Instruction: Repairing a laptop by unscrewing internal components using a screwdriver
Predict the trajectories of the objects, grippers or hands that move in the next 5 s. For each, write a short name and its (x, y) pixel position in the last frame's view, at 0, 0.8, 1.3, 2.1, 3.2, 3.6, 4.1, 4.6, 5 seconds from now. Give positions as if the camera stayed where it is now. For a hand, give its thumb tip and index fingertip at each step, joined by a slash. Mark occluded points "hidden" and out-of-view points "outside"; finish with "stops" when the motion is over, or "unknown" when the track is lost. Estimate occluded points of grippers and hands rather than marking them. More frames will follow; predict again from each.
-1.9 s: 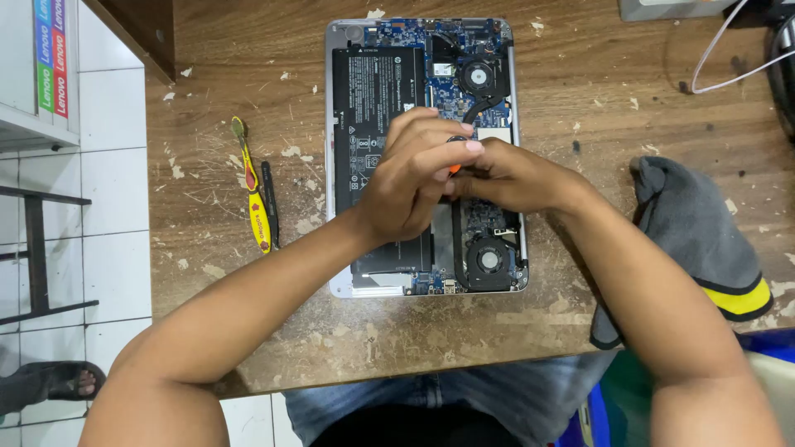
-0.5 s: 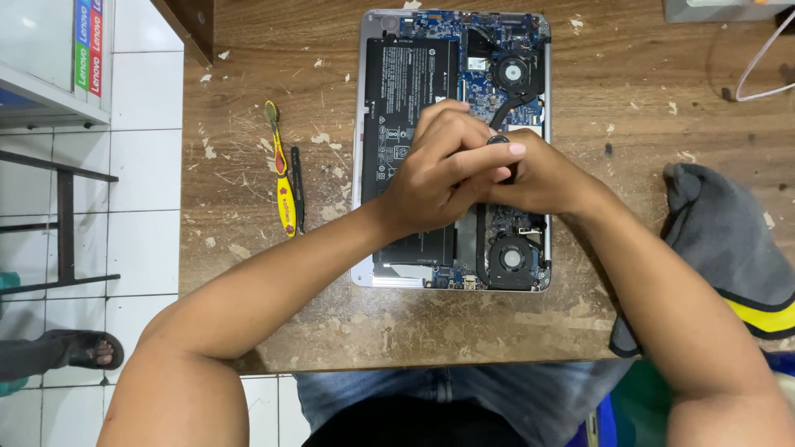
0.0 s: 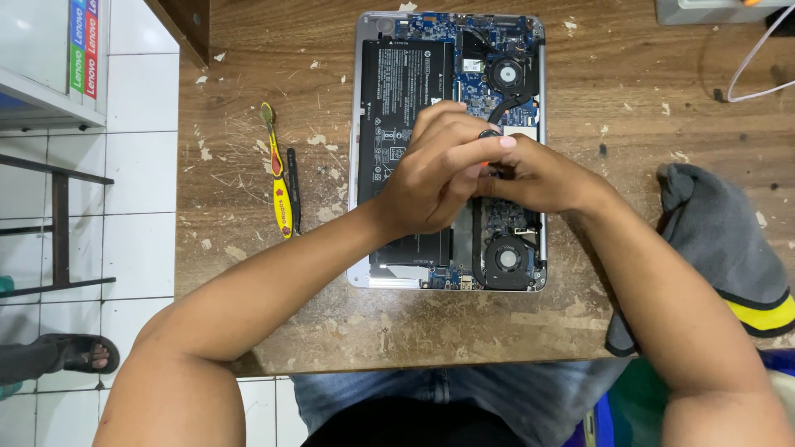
left hand: (473, 166)/(510, 137) (497, 176)/(510, 143) (482, 174)/(510, 143) (506, 186)/(505, 153) (496, 173)/(515, 143) (503, 183)/(511, 146) (508, 181)/(513, 149) (498, 175)/(513, 152) (487, 175)/(513, 142)
right hand: (469, 184)/(456, 178) (464, 199)/(460, 178) (458, 199)/(457, 186) (465, 188)/(467, 173) (468, 189)/(468, 183) (473, 187)/(476, 177) (474, 188)/(475, 180) (474, 188)/(480, 182) (461, 185)/(464, 178)

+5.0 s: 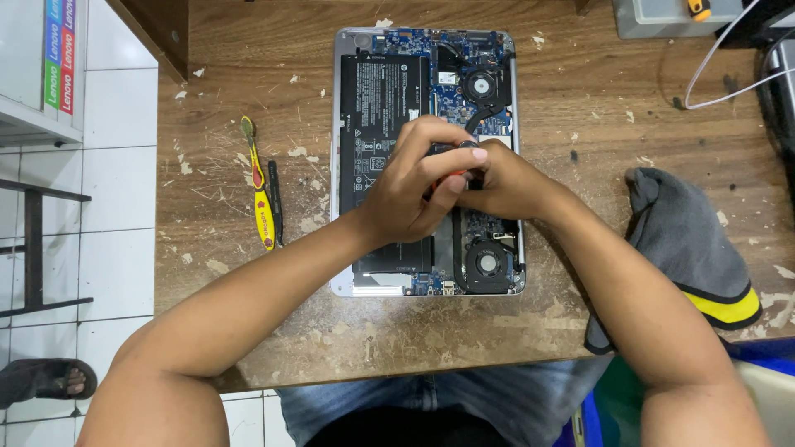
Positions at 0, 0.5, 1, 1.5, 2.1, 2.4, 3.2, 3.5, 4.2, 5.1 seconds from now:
left hand: (461, 183)/(485, 151) (473, 182)/(480, 156) (472, 183)/(475, 159) (472, 183)/(477, 159) (467, 176)/(477, 145) (471, 183)/(475, 153) (450, 197)/(474, 150) stops
right hand: (440, 193)/(443, 186) (451, 195)/(454, 190) (449, 195)/(451, 188) (443, 195)/(449, 190) (445, 194)/(445, 187) (436, 189)/(445, 180) (444, 186)/(448, 162) (440, 182)/(455, 164) (438, 181)/(451, 173) (440, 183)/(448, 164)

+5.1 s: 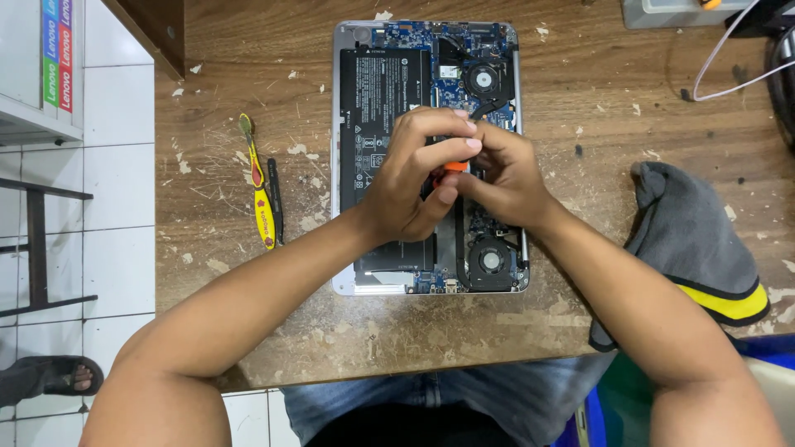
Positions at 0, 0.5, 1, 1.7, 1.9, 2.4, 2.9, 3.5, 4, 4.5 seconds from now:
left hand: (453, 198)/(477, 145) (452, 195)/(476, 142) (452, 192)/(475, 140) (455, 190)/(471, 138) (454, 189)/(476, 139) (453, 191)/(477, 140) (454, 192)/(474, 142) (456, 187)/(478, 141) (452, 170)/(485, 140) (466, 181)/(482, 144)
right hand: (442, 180)/(451, 161) (444, 181)/(440, 158) (443, 179)/(440, 155) (455, 171)/(430, 167) (443, 186)/(437, 153) (448, 187)/(445, 167) (451, 181)/(433, 176) (432, 191)/(438, 176) (434, 189)/(435, 174) (440, 188)/(441, 177)

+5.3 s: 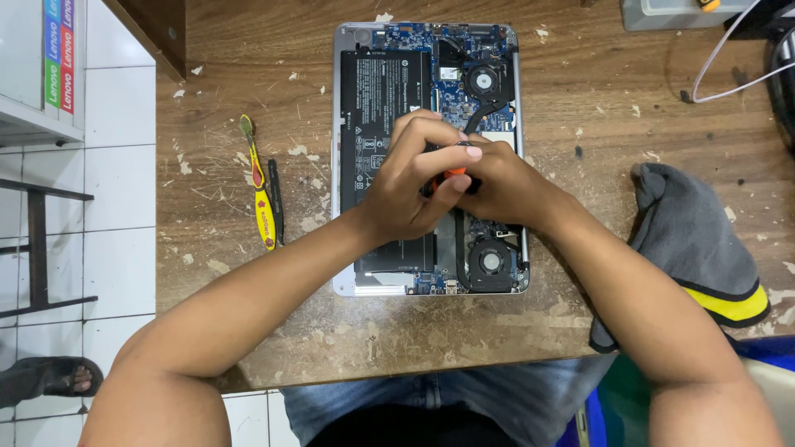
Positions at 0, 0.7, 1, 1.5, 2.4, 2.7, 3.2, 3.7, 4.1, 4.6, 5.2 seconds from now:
orange and black screwdriver: (455, 173) (460, 173) (457, 173) (458, 176) (470, 170) (457, 173) (458, 172) (456, 167) (469, 132) (514, 94) (524, 95)
left hand: (466, 182)/(479, 149) (478, 180)/(483, 148) (470, 185)/(482, 151) (482, 187)/(482, 152) (466, 180)/(487, 156) (475, 191)/(481, 155) (473, 188)/(482, 154) (468, 185)/(478, 150) (413, 141)/(437, 106) (451, 165)/(451, 165) (460, 159)/(452, 170)
right hand: (437, 186)/(438, 175) (445, 185)/(448, 177) (436, 184)/(437, 171) (442, 187)/(434, 176) (446, 208)/(443, 198) (451, 193)/(447, 186) (453, 186)/(449, 175) (448, 181)/(457, 176) (452, 166)/(453, 141) (479, 127)/(498, 106) (483, 121)/(503, 106)

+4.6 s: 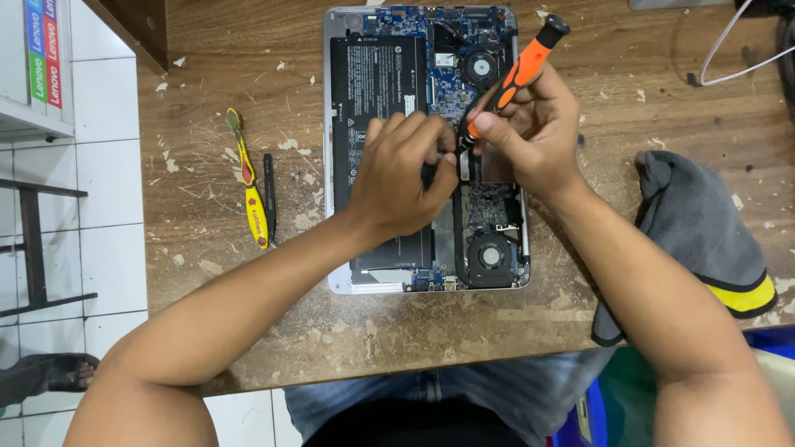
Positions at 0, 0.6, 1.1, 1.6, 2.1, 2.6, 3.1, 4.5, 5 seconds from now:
orange and black screwdriver: (513, 82) (524, 82) (545, 97) (532, 100) (459, 147) (457, 150) (455, 150) (453, 153) (443, 166)
left hand: (447, 158)/(447, 158) (457, 151)/(449, 164) (461, 142)/(452, 141) (435, 146)/(437, 139) (367, 164)/(375, 159) (370, 176)/(371, 168) (375, 180)/(372, 174) (373, 185)/(372, 180) (325, 186)/(319, 181)
right hand: (476, 117)/(497, 95) (480, 112)/(501, 94) (483, 108)/(498, 103) (480, 110)/(483, 103) (431, 166)/(418, 150) (430, 162)/(414, 151) (429, 162)/(413, 151) (430, 167)/(415, 156) (418, 189)/(405, 165)

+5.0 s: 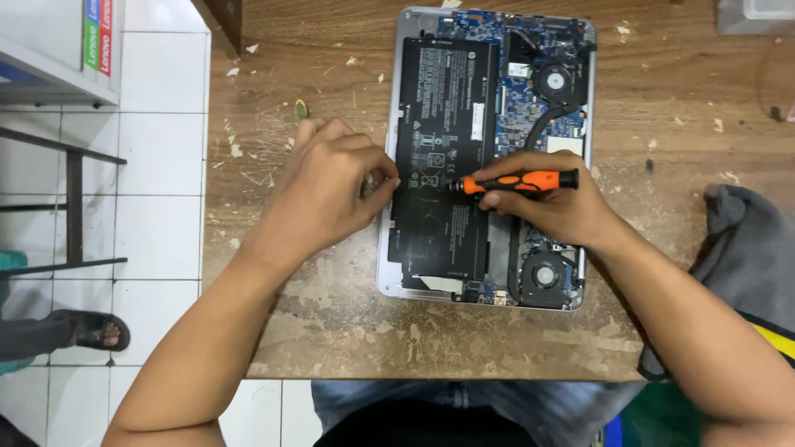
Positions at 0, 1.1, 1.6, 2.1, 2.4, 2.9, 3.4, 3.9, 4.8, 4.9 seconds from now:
orange and black screwdriver: (514, 183) (457, 193) (457, 196) (455, 194) (458, 189) (460, 187) (460, 188) (475, 181) (521, 155) (530, 150)
open laptop with exposed internals: (489, 158) (489, 158) (489, 158) (489, 158) (489, 158) (489, 158) (489, 158) (488, 159) (538, 179) (540, 179)
left hand: (389, 188)/(385, 183) (355, 185)/(353, 183) (360, 188)/(360, 189) (361, 186)/(358, 186) (359, 187)/(357, 185) (361, 187)/(359, 180) (359, 185)/(358, 178) (374, 219)/(384, 178) (473, 273)/(463, 229) (481, 274)/(468, 229)
right hand: (484, 202)/(474, 176) (475, 206)/(457, 184) (471, 207)/(452, 187) (473, 206)/(453, 184) (478, 198)/(459, 179) (479, 197)/(460, 175) (480, 199)/(461, 177) (486, 196)/(476, 169) (516, 147)/(521, 139) (522, 136)/(528, 116)

